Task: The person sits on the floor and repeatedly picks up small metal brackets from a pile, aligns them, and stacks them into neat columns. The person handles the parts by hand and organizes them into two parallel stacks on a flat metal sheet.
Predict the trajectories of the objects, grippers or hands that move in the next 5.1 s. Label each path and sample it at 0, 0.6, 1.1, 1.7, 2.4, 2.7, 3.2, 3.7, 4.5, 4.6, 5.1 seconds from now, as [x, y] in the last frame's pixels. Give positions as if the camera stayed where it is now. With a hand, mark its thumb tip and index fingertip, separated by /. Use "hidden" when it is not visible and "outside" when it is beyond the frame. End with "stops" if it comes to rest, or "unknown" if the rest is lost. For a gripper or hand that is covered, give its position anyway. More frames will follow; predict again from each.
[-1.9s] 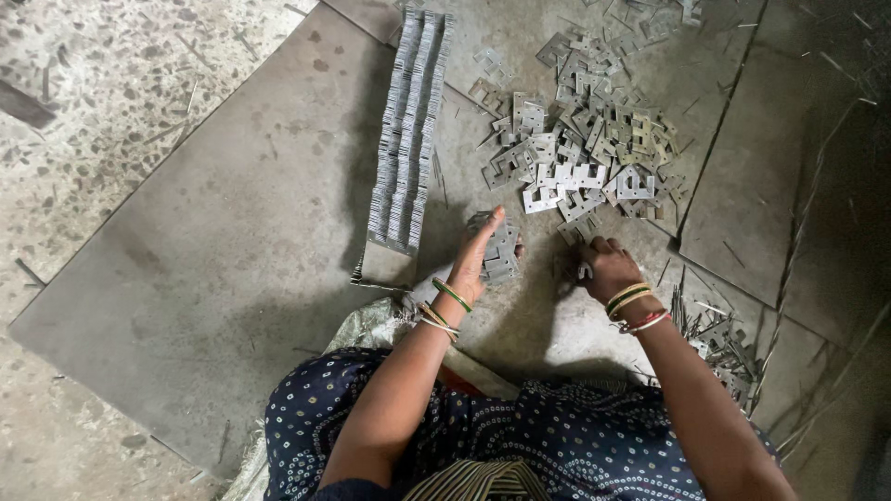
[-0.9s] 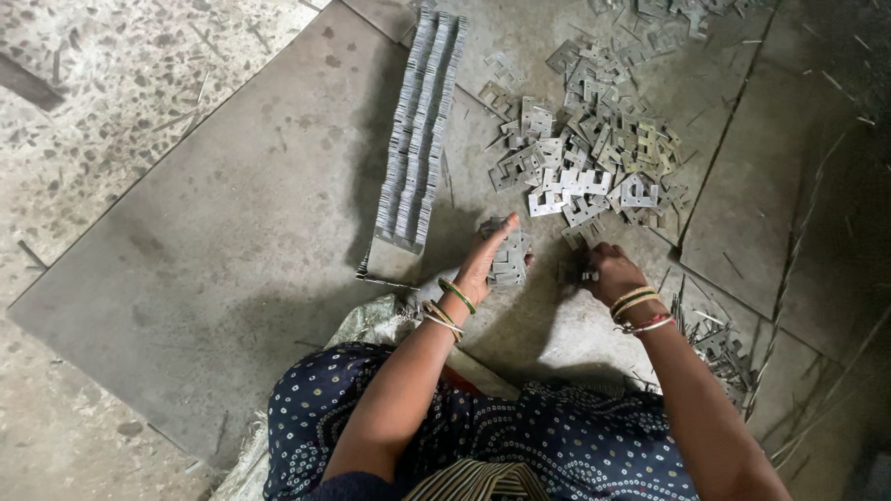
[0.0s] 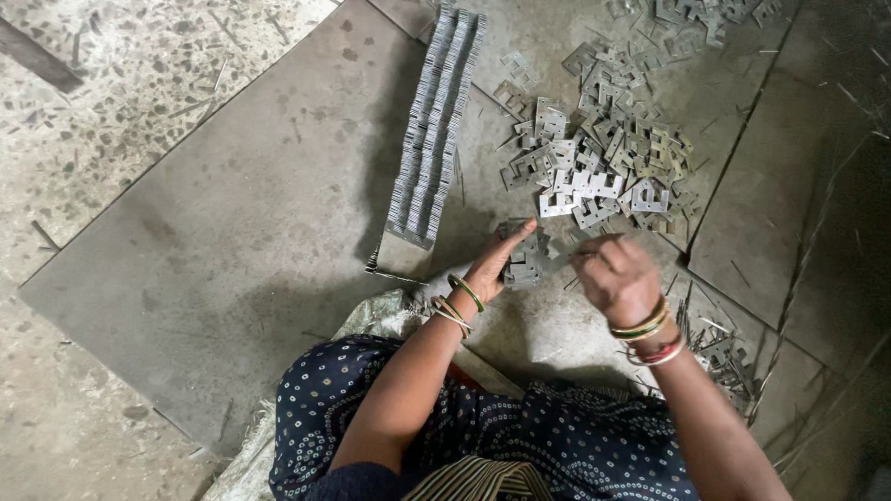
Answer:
bunch of E-shaped metal brackets: [522, 257] [523, 257] [522, 257] [521, 256] [522, 257] [537, 274] [531, 305] [513, 292] [517, 291] [521, 293] [527, 296]
flat E-shaped metal bracket: hidden [599, 262] [595, 285] [568, 260] [551, 244] hidden hidden hidden hidden hidden hidden
left hand: [531, 229]/[535, 229] [538, 246]/[542, 240] [540, 251]/[540, 241] [535, 243]/[532, 234] [538, 234]/[539, 234] [552, 302]/[536, 243] [534, 337]/[529, 277] [501, 243]/[513, 239] [507, 243]/[523, 241] stops
right hand: [575, 252]/[582, 257] [589, 258]/[604, 255] [584, 288]/[586, 269] [559, 273]/[567, 259] [546, 254]/[554, 240] [542, 294]/[576, 253] [522, 333]/[534, 287] [506, 323]/[541, 265] [516, 319]/[555, 271] [514, 318]/[557, 268] [522, 322]/[556, 265]

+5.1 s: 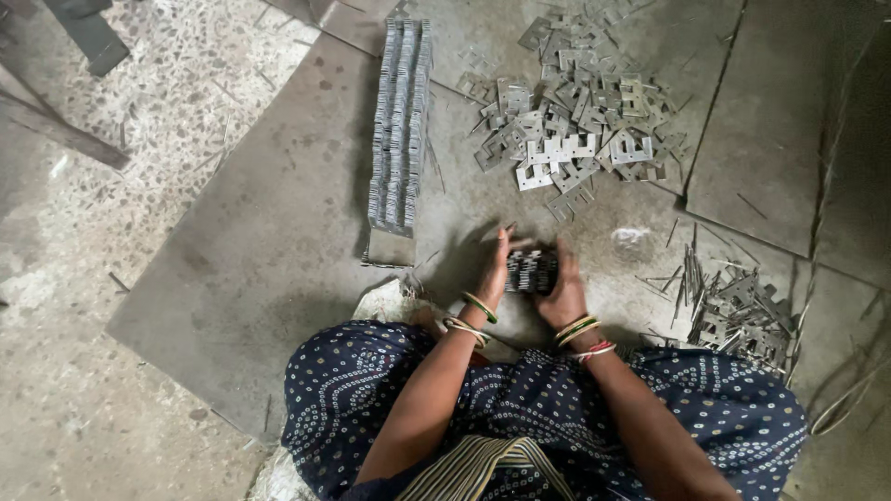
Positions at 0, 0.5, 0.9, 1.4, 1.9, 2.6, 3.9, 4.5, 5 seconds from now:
bunch of E-shaped metal brackets: [530, 270] [524, 276] [523, 277] [529, 281] [529, 278] [531, 277] [405, 233] stops
left hand: [500, 223]/[520, 216] [500, 224]/[517, 214] [503, 225]/[524, 217] [502, 229]/[525, 225] [517, 295]/[516, 239] [511, 287]/[516, 246] [388, 249]/[372, 215] [394, 247]/[372, 200] [380, 242]/[385, 237]
right hand: [533, 297]/[554, 235] [538, 305]/[548, 241] [534, 302]/[547, 241] [533, 301]/[554, 246] [536, 300]/[548, 243] [540, 302]/[547, 257] [426, 255]/[434, 223] [426, 254]/[423, 218] [427, 262]/[425, 246]

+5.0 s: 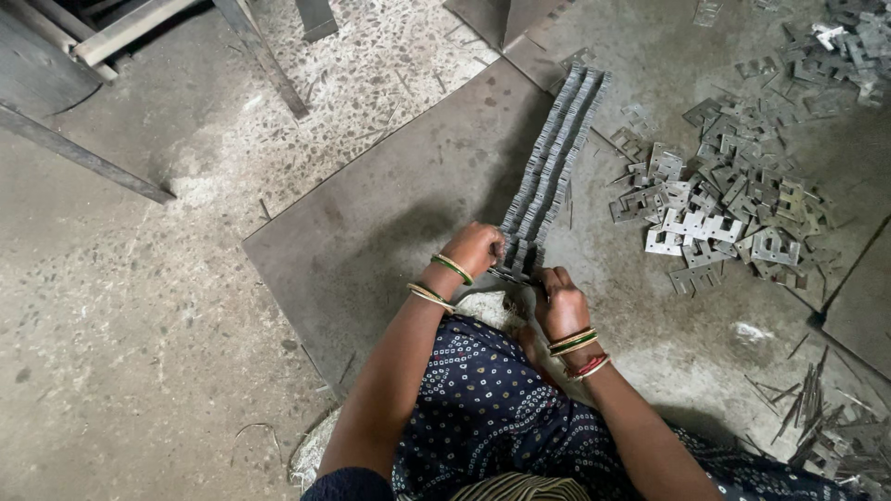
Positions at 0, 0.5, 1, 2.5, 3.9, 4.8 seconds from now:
left hand: [494, 257]/[501, 253] [491, 247]/[507, 243] [499, 245]/[508, 247] [502, 203]/[501, 214] [522, 246]/[500, 219] [537, 263]/[486, 225]
right hand: [534, 290]/[538, 275] [542, 281]/[535, 267] [541, 294]/[534, 263] [518, 251]/[549, 239] [521, 258]/[538, 237] [530, 260]/[553, 239]

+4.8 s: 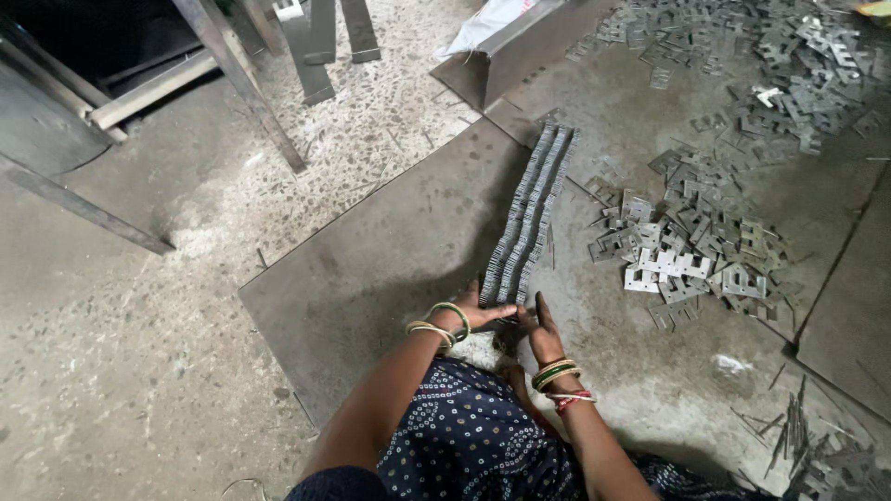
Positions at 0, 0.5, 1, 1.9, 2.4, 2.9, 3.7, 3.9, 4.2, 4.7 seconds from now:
left hand: [523, 304]/[474, 270] [522, 289]/[481, 255] [507, 221]/[509, 221] [518, 231]/[503, 228] [518, 259]/[489, 239] [526, 243]/[483, 205] [573, 278]/[535, 232] [609, 301]/[577, 254] [653, 351]/[630, 299] [646, 354]/[629, 310]
right hand: [516, 302]/[537, 281] [520, 295]/[537, 276] [526, 247]/[555, 239] [526, 245]/[551, 244] [515, 254]/[551, 238] [609, 316]/[633, 293] [795, 429]/[798, 425] [793, 433]/[806, 424] [799, 434]/[809, 430] outside

